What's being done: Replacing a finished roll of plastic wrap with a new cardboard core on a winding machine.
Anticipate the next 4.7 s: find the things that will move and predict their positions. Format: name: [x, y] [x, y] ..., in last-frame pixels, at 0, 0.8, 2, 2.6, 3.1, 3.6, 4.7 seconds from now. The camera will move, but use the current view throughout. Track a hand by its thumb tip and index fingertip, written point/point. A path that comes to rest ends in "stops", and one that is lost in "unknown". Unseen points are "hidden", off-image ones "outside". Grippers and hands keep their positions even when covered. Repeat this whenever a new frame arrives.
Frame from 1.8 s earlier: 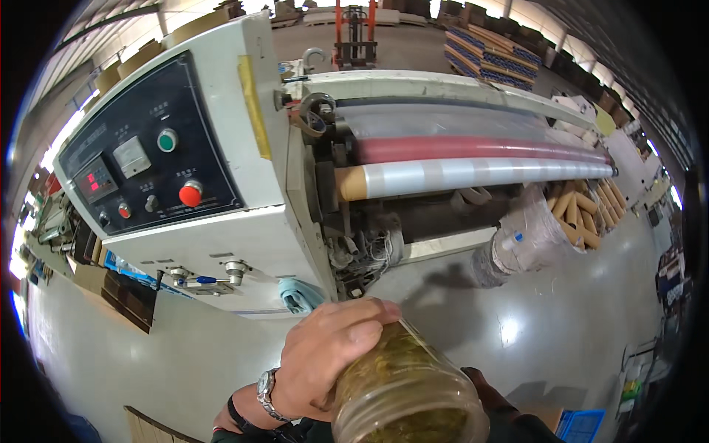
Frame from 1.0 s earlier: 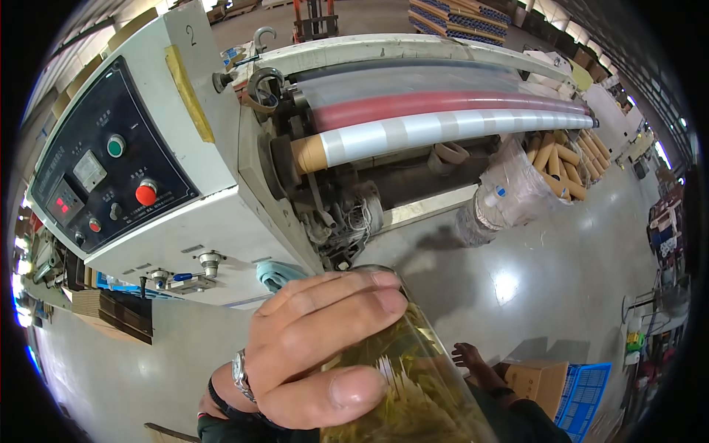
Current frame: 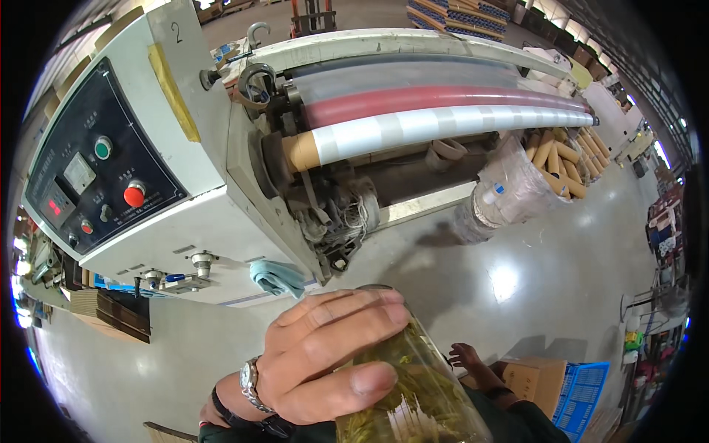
clear jar of green tea: [408, 379] [417, 358] [433, 332] [423, 320] [435, 336] [417, 301] [397, 372]
left hand: [385, 370]/[396, 356] [394, 335]/[409, 308] [414, 304]/[419, 268] [412, 300]/[408, 242] [411, 309]/[418, 269] [350, 398]/[414, 275] [369, 352]/[363, 323]
right hand: [455, 344]/[452, 346] [458, 343]/[454, 345] [462, 336]/[459, 339] [460, 337]/[457, 339] [461, 336]/[459, 338] [462, 335]/[458, 338] [457, 329]/[455, 331]

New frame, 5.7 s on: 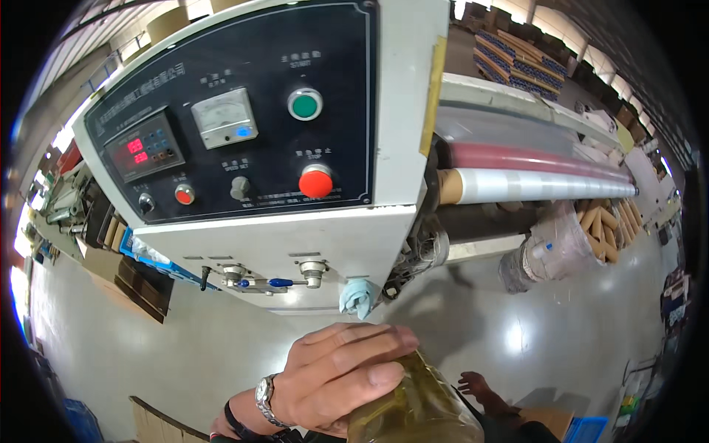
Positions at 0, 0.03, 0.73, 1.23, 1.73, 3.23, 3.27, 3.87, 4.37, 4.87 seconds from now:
clear jar of green tea: [412, 401] [411, 398] [82, 48] [155, 4] [164, 4] stops
left hand: [388, 403]/[403, 354] [387, 403]/[400, 349] [90, 74]/[93, 48] outside [80, 193]/[82, 142] [347, 367]/[340, 359] [346, 368]/[338, 360] [334, 393]/[325, 387] [335, 370]/[328, 367] [326, 370]/[324, 368]
right hand: [464, 371]/[461, 372] [464, 372]/[462, 373] [461, 357]/[458, 358] [457, 370]/[454, 371] [458, 371]/[455, 374] [475, 396]/[469, 400] [475, 395]/[470, 399] [484, 374]/[478, 377] [480, 384]/[474, 386] [477, 386]/[470, 388]

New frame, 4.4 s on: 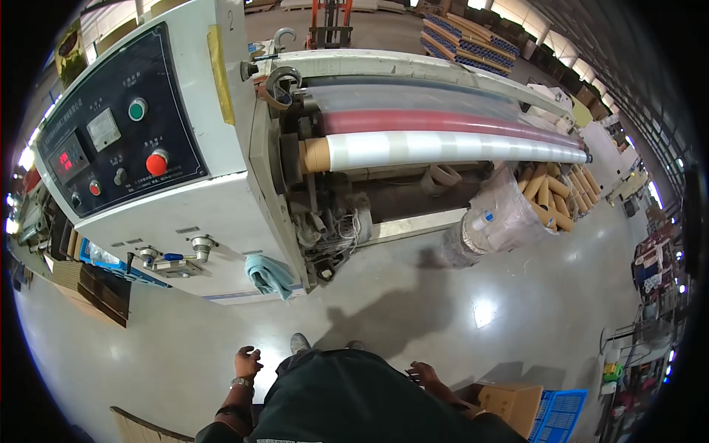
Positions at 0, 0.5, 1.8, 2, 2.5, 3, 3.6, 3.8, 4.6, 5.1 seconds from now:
left hand: [258, 351]/[253, 349] [254, 353]/[253, 351] [162, 253]/[161, 246] [162, 251]/[160, 243] [164, 253]/[162, 247] [161, 261]/[156, 249] [154, 249]/[153, 244] stops
right hand: [414, 363]/[411, 365] [410, 364]/[406, 367] [178, 266]/[177, 255] [176, 260]/[183, 257] [178, 262]/[185, 259] [173, 266]/[175, 266] [171, 263]/[176, 263] stops

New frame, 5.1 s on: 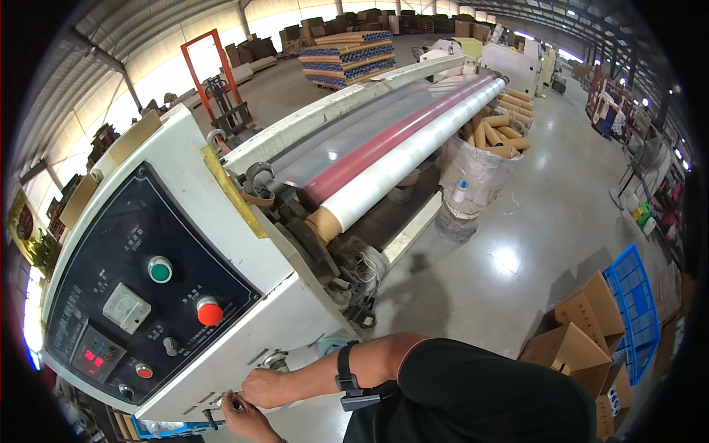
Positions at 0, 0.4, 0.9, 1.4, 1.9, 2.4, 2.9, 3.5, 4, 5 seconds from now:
long roll of plastic wrap: [412, 151] [412, 151] [412, 151] [436, 133] [436, 147] [443, 129] [417, 162] [419, 162] [453, 164] [458, 142]
small cutting knife: hidden hidden hidden [383, 78] [383, 78] [383, 78] [395, 102] [310, 190] [382, 122] [447, 67]
left hand: [237, 396]/[230, 393] [226, 403]/[219, 399] [312, 397]/[294, 392] [382, 206]/[370, 167] [387, 202]/[368, 172] [412, 157]/[382, 161] [315, 205]/[303, 207] [306, 212]/[298, 215] [289, 224]/[271, 231] [409, 168]/[396, 178]
right hand: [256, 398]/[259, 395] [257, 395]/[258, 391] [404, 317]/[401, 313] [485, 222]/[481, 218] [455, 140]/[439, 122] [397, 80]/[397, 86] [390, 106]/[391, 111] [329, 203]/[325, 207] [446, 119]/[446, 120] [454, 72]/[451, 72]

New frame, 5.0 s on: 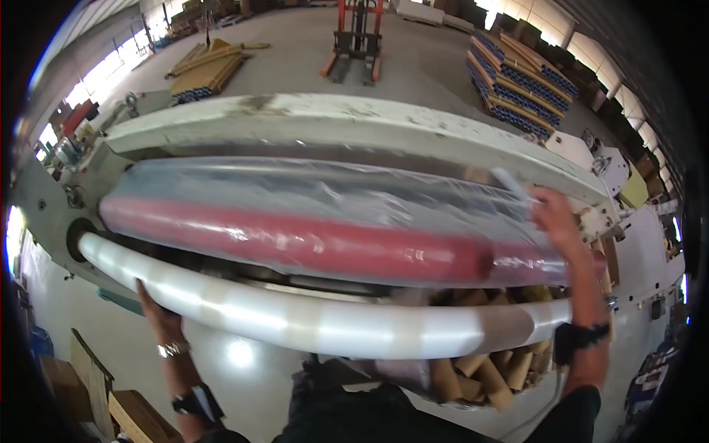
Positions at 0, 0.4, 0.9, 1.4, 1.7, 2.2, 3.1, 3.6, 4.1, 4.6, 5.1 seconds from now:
long roll of plastic wrap: [327, 327] [258, 311] [178, 293] [232, 311] [366, 324] [546, 289] [612, 293] [631, 285] [656, 315] [649, 372] hidden
small cutting knife: [516, 187] [254, 118] [244, 120] [244, 120] [244, 120] hidden hidden hidden hidden hidden hidden
left hand: [138, 282]/[154, 271] [116, 283]/[132, 267] [104, 273]/[121, 251] [123, 289]/[140, 265] [126, 276]/[137, 261] [237, 289]/[219, 263] [564, 332]/[555, 321] [605, 293]/[597, 285] [648, 306]/[646, 289] [657, 356]/[663, 340] unknown
right hand: [536, 208]/[530, 201] [281, 125]/[284, 117] [341, 351]/[347, 310] [399, 367]/[407, 313] [385, 357]/[389, 307] [527, 323]/[544, 290] [631, 285]/[633, 280] [644, 289]/[641, 278] [657, 332]/[656, 322] unknown

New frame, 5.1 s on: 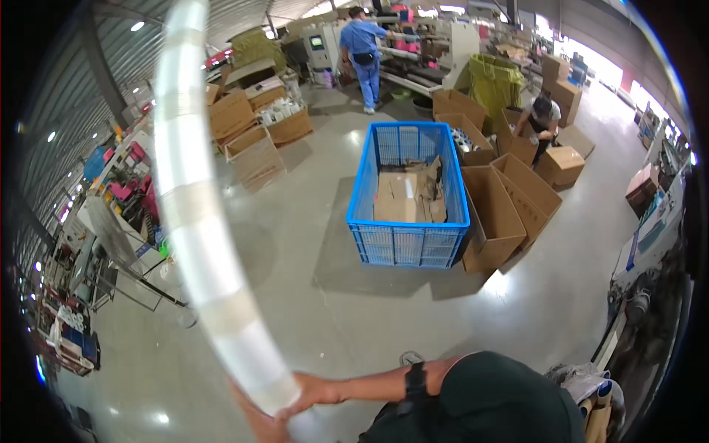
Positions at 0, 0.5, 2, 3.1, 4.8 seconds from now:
long roll of plastic wrap: [197, 221] [359, 170] hidden hidden [626, 401]
left hand: [283, 407]/[229, 384] [316, 375]/[288, 362] outside unknown
right hand: [286, 415]/[259, 384] [356, 235]/[349, 242] [331, 314]/[334, 313] outside unknown

